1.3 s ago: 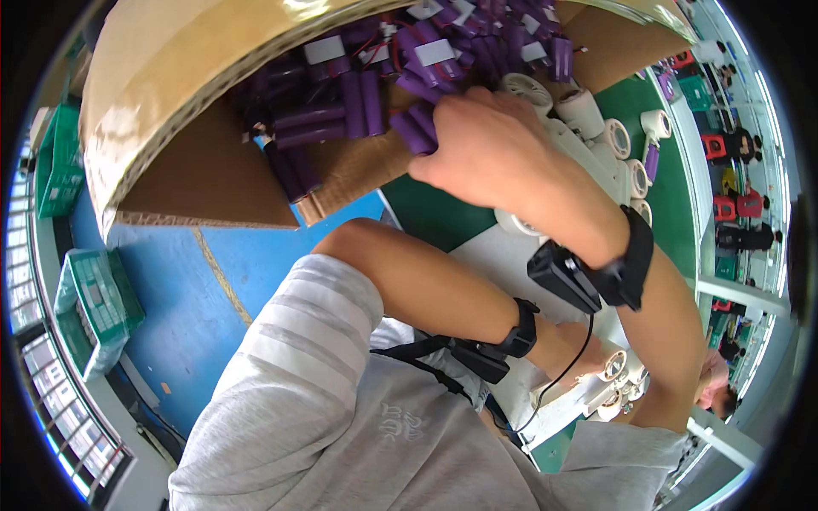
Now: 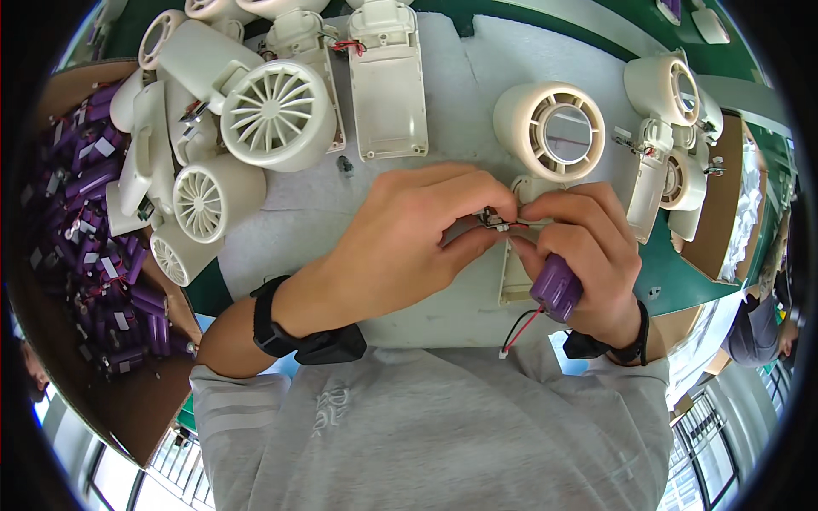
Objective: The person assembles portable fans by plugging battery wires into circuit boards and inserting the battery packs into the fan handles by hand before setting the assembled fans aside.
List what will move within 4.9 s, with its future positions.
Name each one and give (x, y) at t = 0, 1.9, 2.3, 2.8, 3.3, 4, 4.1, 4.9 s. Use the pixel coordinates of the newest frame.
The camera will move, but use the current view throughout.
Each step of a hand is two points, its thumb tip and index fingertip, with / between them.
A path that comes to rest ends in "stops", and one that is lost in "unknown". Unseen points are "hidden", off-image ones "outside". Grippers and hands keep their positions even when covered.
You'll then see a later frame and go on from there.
purple battery pack: (556, 286) (546, 273) (629, 249) (605, 237) (598, 255) (593, 244) (593, 244) (585, 255)
white portable fan with open handle: (539, 179) (541, 162) stops
small green circuit board: (493, 220) hidden (497, 209) (498, 202) (498, 211) (498, 188) (502, 183) (510, 185)
left hand: (489, 238)/(506, 214) (486, 222)/(523, 204) (491, 229)/(512, 205) (494, 219)/(509, 195) (517, 227)/(516, 206) (490, 220)/(525, 165) (490, 216)/(523, 154) (483, 208)/(518, 160)
right hand: (523, 237)/(546, 238) (519, 243)/(531, 222) (557, 251)/(590, 219) (540, 227)/(567, 204) (529, 237)/(552, 218) (532, 226)/(537, 214) stops

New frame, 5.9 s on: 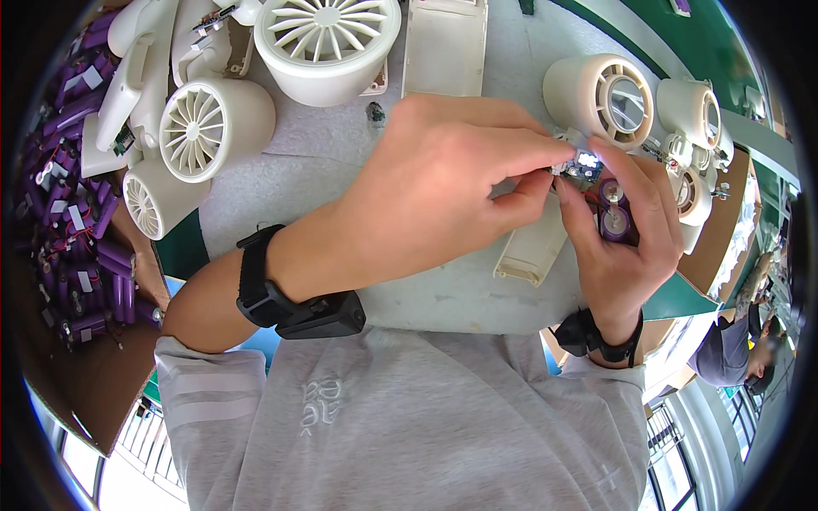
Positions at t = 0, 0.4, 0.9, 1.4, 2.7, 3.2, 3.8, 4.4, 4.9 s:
purple battery pack: (613, 211) (613, 215) (620, 218) (620, 228) (617, 232) (605, 246) (601, 214) stops
white portable fan with open handle: (582, 141) (582, 141) (582, 141) (582, 141) (587, 154) (561, 155) (548, 132) stops
small green circuit board: (578, 166) (579, 171) (570, 171) (567, 181) (576, 184) (562, 189) (544, 170) stops
left hand: (531, 172)/(568, 155) (530, 172)/(569, 161) (530, 194)/(571, 156) (531, 194)/(573, 159) (551, 186)/(584, 171) (527, 187)/(576, 180) (522, 184)/(568, 167) (507, 178)/(551, 152) (514, 181)/(557, 159)
right hand: (564, 184)/(595, 139) (561, 183)/(585, 138) (569, 185)/(590, 159) (573, 194)/(591, 175) (578, 197)/(593, 175) (565, 234)/(580, 173) (595, 219)/(614, 201) (590, 231)/(602, 248) (592, 235)/(603, 225)

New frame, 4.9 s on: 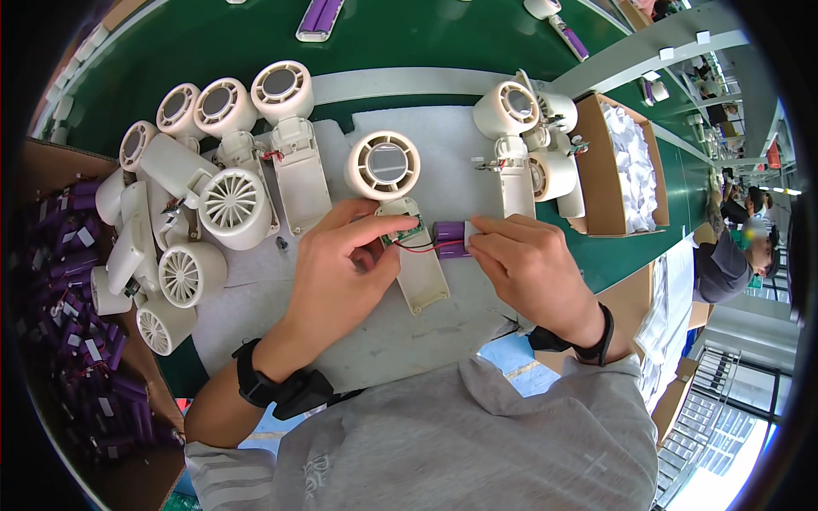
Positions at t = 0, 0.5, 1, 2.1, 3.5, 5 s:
purple battery pack: (454, 239) (458, 241) (467, 239) (450, 295) (381, 255) (297, 65)
white portable fan with open handle: (397, 207) (396, 211) (395, 209) (376, 209) (344, 206) (270, 44)
left hand: (390, 251)/(409, 220) (388, 258)/(409, 225) (392, 251)/(415, 218) (404, 259)/(415, 221) (410, 273)/(420, 224) (433, 252)/(435, 226)
right hand: (478, 257)/(480, 244) (483, 252)/(487, 241) (597, 201)/(592, 164) (480, 339)/(433, 286) (437, 297)/(453, 272) (435, 116)/(420, 41)

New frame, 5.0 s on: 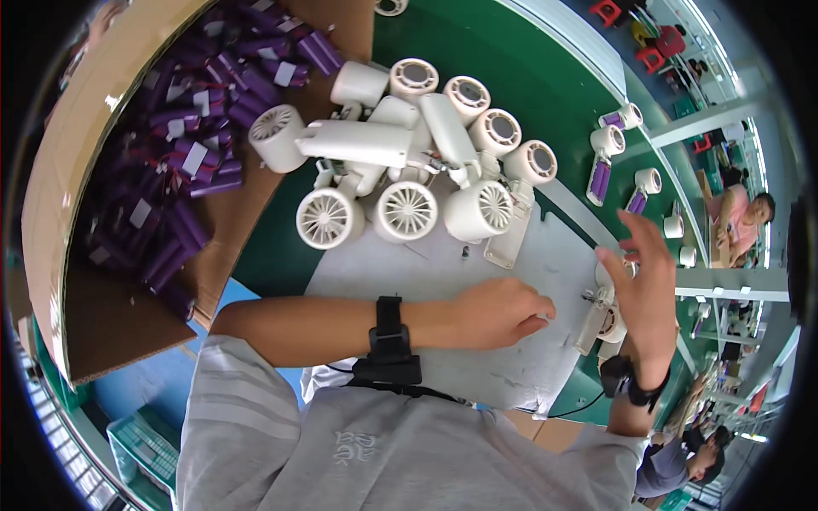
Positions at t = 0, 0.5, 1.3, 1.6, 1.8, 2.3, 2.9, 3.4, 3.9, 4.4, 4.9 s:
white portable fan with open handle: (391, 5) (391, 5) (638, 54) (580, 289) (561, 294) (527, 327) (529, 336) (553, 283) (560, 289) (562, 284) (570, 288)
purple battery pack: hidden hidden hidden hidden hidden (196, 175) (446, 311) (564, 318) (562, 331) (568, 331) (583, 318)
left hand: (535, 329)/(546, 314) (534, 357)/(505, 342) (550, 339)/(526, 330) (563, 305)/(554, 280) (538, 319)/(543, 295) (527, 315)/(543, 297) (533, 328)/(542, 305) (523, 314)/(536, 295) (522, 310)/(544, 294) (532, 320)/(541, 311) (547, 302)/(545, 297)
right hand: (605, 258)/(626, 214) (452, 40)/(449, 6) (706, 58)/(690, 28) (604, 245)/(591, 232) (591, 237)/(587, 214) (208, 171)/(207, 159) (440, 346)/(407, 257) (542, 309)/(552, 296) (542, 317)/(548, 307) (546, 318)/(549, 309) (563, 305)/(565, 298)

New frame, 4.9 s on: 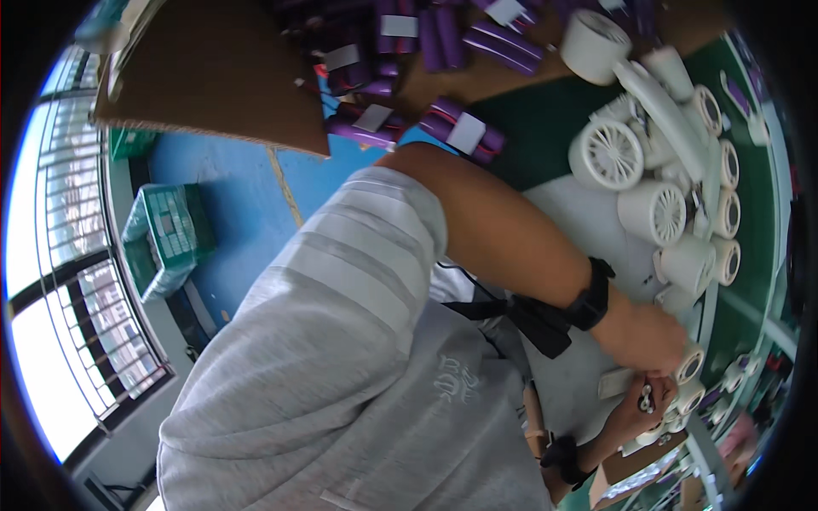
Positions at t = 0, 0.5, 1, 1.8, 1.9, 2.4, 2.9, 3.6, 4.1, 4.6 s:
white portable fan with open handle: (675, 370) (657, 358) (659, 363) (663, 370) (670, 370) (663, 361) (655, 361) (647, 357) stops
purple battery pack: (647, 399) (719, 356) (726, 357) (737, 357) (702, 421) (641, 397) (630, 404) (630, 409) (625, 405) (623, 406)
left hand: (644, 364)/(645, 358) (667, 361)/(677, 359) (720, 327)/(731, 326) (641, 374)/(659, 375) (651, 360)/(665, 361) (634, 364)/(664, 359) (625, 361)/(655, 364) (621, 361)/(647, 361) (625, 362)/(647, 375) (621, 361)/(641, 371)
right hand: (644, 375)/(649, 371) (683, 327)/(698, 320) (423, 128)/(430, 101) (719, 310)/(735, 312) (703, 387)/(709, 391) (635, 374)/(655, 367) (630, 378)/(648, 373) (628, 379)/(648, 376) (625, 380)/(643, 381) (644, 384)/(631, 389)

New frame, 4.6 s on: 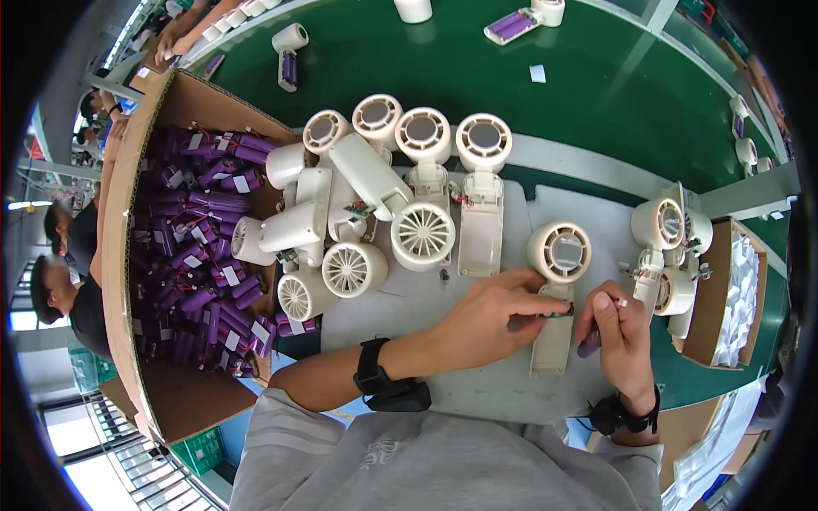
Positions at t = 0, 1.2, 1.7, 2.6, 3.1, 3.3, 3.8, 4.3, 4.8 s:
white portable fan with open handle: (557, 290) (556, 273) (556, 274) (558, 274) (558, 274) (557, 277) (555, 285) (554, 280) (557, 275)
purple battery pack: (591, 340) hidden (587, 333) (577, 346) (582, 344) (593, 334) (590, 325) (592, 319) (593, 343)
small green circuit board: (559, 310) (563, 292) (563, 296) (564, 297) (564, 298) hidden hidden hidden (555, 295)
left hand: (538, 320)/(565, 302) (552, 310)/(561, 287) (548, 312)/(563, 288) (541, 310)/(567, 287) (535, 308)/(569, 286) (534, 309)/(568, 288) (531, 319)/(567, 301) (528, 311)/(563, 298) (538, 309)/(563, 291)
right hand: (585, 303)/(585, 316) (572, 314)/(575, 299) (559, 319)/(561, 306) (564, 325)/(562, 315) (558, 316)/(561, 307) (563, 315)/(567, 302) (566, 320)/(566, 283) (567, 318)/(566, 281) (591, 360)/(603, 293)

